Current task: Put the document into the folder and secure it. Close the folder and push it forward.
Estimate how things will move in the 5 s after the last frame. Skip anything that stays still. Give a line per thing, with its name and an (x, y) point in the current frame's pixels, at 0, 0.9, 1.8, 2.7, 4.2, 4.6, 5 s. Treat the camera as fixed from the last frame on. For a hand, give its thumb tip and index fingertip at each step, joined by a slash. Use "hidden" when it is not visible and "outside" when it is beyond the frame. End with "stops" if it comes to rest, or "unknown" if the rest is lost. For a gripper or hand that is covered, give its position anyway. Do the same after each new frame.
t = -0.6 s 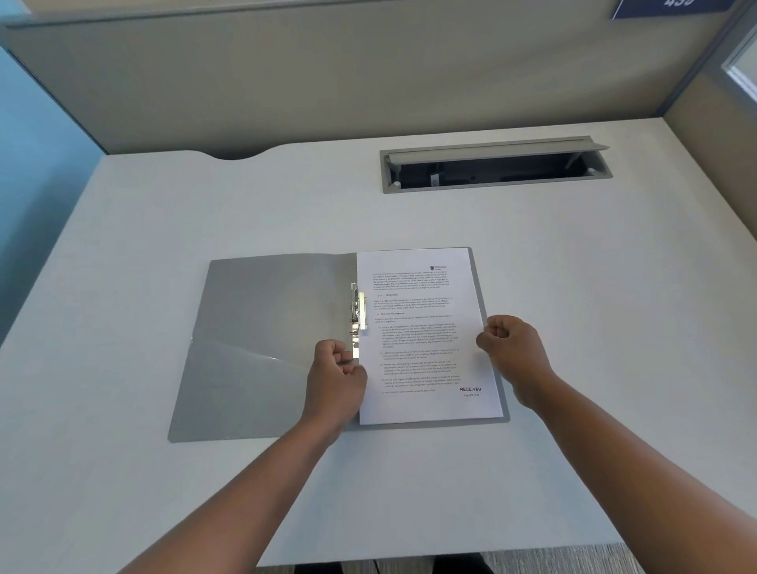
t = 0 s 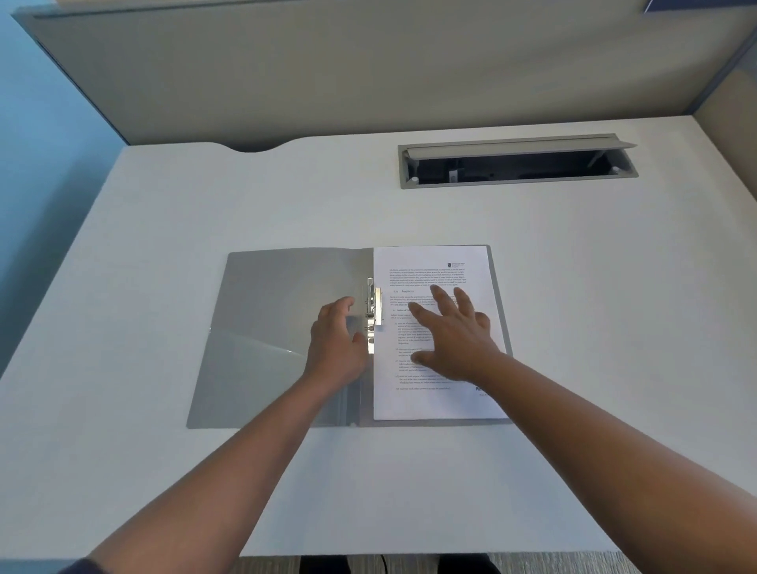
gray plastic folder: (358, 335) (358, 335) (358, 335) (365, 334) (434, 316) (443, 330) (440, 333)
left hand: (358, 333)/(350, 299) (366, 312)/(368, 307) (370, 349)/(368, 304) (271, 344)/(239, 329) (414, 305)/(406, 285) (392, 342)/(364, 312) (392, 336)/(372, 325)
right hand: (410, 356)/(411, 300) (413, 360)/(406, 307) (413, 359)/(405, 306) (473, 351)/(496, 327) (479, 288)/(471, 269) (489, 347)/(509, 325) (477, 362)/(506, 338)

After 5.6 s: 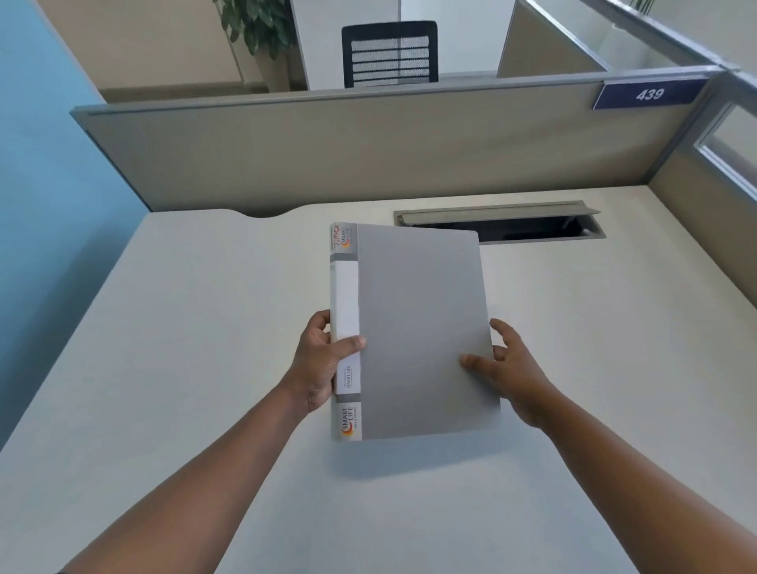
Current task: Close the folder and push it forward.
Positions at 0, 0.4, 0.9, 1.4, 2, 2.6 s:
gray plastic folder: (412, 331) (354, 262) (344, 245) (345, 246) (345, 242) (345, 240)
left hand: (361, 340)/(345, 319) (307, 268)/(292, 251) (308, 245)/(296, 235) (311, 245)/(293, 239) (309, 238)/(291, 234) (309, 235)/(291, 231)
right hand: (459, 357)/(476, 328) (410, 295)/(411, 284) (386, 266)/(386, 259) (382, 264)/(393, 260) (381, 260)/(392, 247) (380, 257)/(392, 240)

